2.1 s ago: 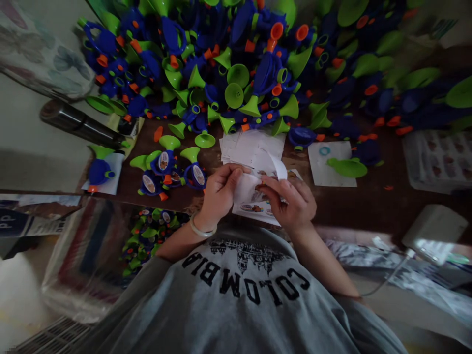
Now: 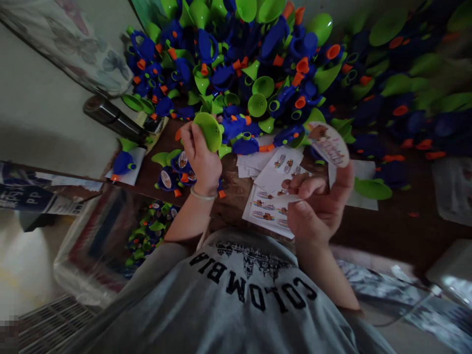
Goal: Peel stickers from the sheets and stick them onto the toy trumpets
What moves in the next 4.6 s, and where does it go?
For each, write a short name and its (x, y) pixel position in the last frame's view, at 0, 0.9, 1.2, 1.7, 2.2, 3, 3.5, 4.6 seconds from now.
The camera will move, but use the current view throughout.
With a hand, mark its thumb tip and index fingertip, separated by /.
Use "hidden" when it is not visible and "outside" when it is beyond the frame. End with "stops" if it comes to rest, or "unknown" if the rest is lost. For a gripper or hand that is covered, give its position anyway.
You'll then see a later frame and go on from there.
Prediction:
blue and green toy trumpet: hidden (258, 177) (261, 177) (264, 175) (265, 175) (267, 178) (269, 181) (277, 176)
oval cartoon sticker: (327, 144) (332, 136) (325, 139) (339, 136) (359, 135) (313, 149) (290, 156) (279, 186)
oval cartoon sticker: (295, 195) (278, 180) (272, 182) (273, 181) (275, 183) (276, 184) hidden hidden
right hand: (297, 203)/(345, 161) (293, 176)/(353, 145) (285, 179)/(347, 149) (286, 179)/(354, 154) (292, 180)/(367, 160) (307, 179)/(364, 141) (263, 220)/(300, 172) (291, 178)/(299, 175)

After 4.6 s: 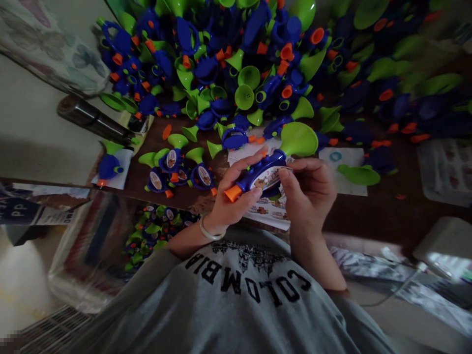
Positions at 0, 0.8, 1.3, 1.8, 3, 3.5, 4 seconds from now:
white sheet of oval stickers: hidden (273, 166) (273, 166) (269, 170) (237, 175) (243, 166) (248, 172)
blue and green toy trumpet: (264, 169) (111, 157) (102, 204) hidden hidden hidden hidden
bunch of stickered toy trumpets: (176, 170) (176, 170) (134, 201) hidden hidden hidden hidden
oval cartoon sticker: (267, 179) (102, 155) (102, 203) hidden hidden hidden hidden
oval cartoon sticker: hidden hidden hidden hidden hidden (259, 193) (291, 161)
left hand: (262, 193)/(261, 158) (69, 166)/(95, 154) (91, 195)/(100, 192) (116, 198)/(110, 193) (248, 184)/(251, 175) (232, 172)/(239, 164) (240, 176)/(243, 166)
right hand: (279, 170)/(287, 167) (220, 191)/(217, 165) (178, 223)/(159, 199) (256, 170)/(261, 152) (262, 185)/(262, 178) (265, 216)/(259, 210) (272, 191)/(275, 184)

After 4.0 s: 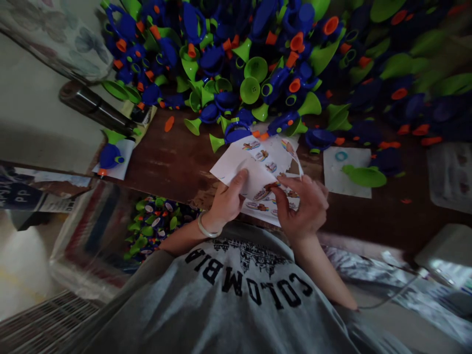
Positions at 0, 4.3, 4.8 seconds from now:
white sheet of oval stickers: (249, 167) (260, 194) (260, 194)
oval cartoon sticker: (295, 157) (371, 112) (364, 105)
oval cartoon sticker: (271, 186) (255, 174) (253, 173)
right hand: (273, 187)/(277, 180) (270, 169)/(321, 153) (272, 161)/(351, 137)

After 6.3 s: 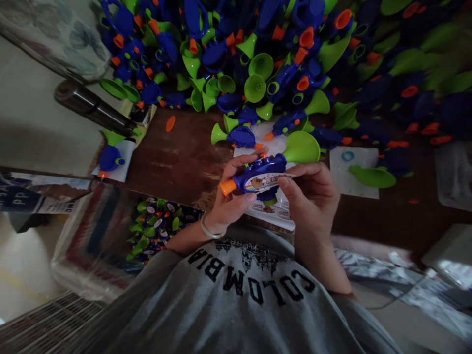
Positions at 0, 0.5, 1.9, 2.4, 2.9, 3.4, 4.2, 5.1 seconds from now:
white sheet of oval stickers: (271, 201) (271, 201) (286, 185) (277, 189) (274, 189) (276, 188) (283, 182) (282, 182)
blue and green toy trumpet: (264, 172) (265, 171) (181, 160) stops
oval cartoon sticker: (264, 182) (265, 181) hidden (179, 161) stops
oval cartoon sticker: hidden hidden hidden hidden hidden (291, 197) (299, 182) hidden
left hand: (257, 196)/(248, 155) (258, 191)/(254, 164) (188, 168)/(168, 154) (269, 181)/(273, 159) (282, 182)/(290, 166) (284, 171)/(287, 156) (280, 173)/(284, 161) (298, 152)/(306, 146)
right hand: (277, 179)/(287, 176) (278, 175)/(282, 175) (305, 170)/(312, 155) (283, 185)/(297, 172) (281, 188)/(280, 184) (276, 209)/(277, 215) (286, 199)/(280, 200) unknown

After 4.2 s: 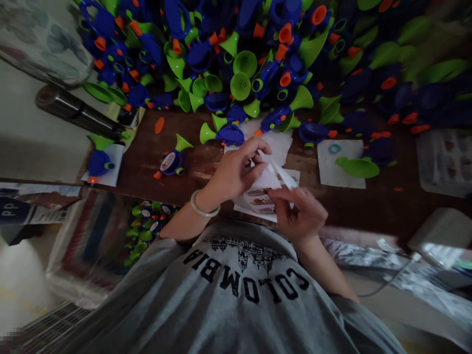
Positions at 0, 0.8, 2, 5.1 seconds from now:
white sheet of oval stickers: (270, 177) (267, 197) stops
blue and green toy trumpet: (229, 135) (229, 135) (260, 173) (253, 170)
left hand: (265, 168)/(269, 156) (286, 147)/(293, 141) (263, 191)/(267, 153) (262, 186)/(252, 151)

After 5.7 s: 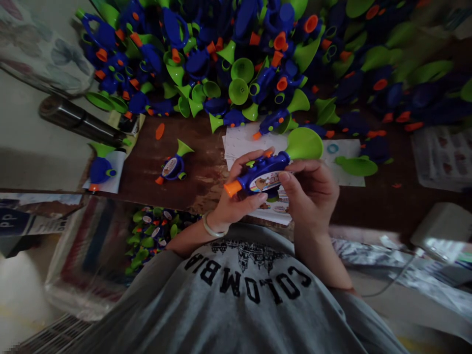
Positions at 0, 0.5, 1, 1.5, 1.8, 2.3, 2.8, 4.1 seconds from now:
white sheet of oval stickers: (271, 198) (271, 198) (271, 198) (271, 198) (271, 198) (269, 173) (260, 185) (255, 179)
blue and green toy trumpet: (264, 171) (262, 169) (258, 168) (218, 163) (152, 159) (154, 168) stops
oval cartoon sticker: (265, 182) (264, 180) (260, 180) (212, 174) (188, 170) (153, 165) stops
oval cartoon sticker: hidden hidden hidden hidden hidden hidden (269, 193) (281, 161)
left hand: (269, 202)/(260, 154) (266, 197)/(260, 155) (264, 193)/(257, 156) (223, 181)/(220, 157) (196, 175)/(178, 151) (267, 177)/(263, 148) (261, 162)/(260, 155) (243, 145)/(237, 142)
right hand: (278, 173)/(285, 171) (278, 173)/(283, 171) (273, 172)/(275, 167) (285, 162)/(313, 136) (280, 182)/(299, 156) (279, 181)/(289, 161) (271, 191)/(276, 171) (275, 197)/(289, 169)

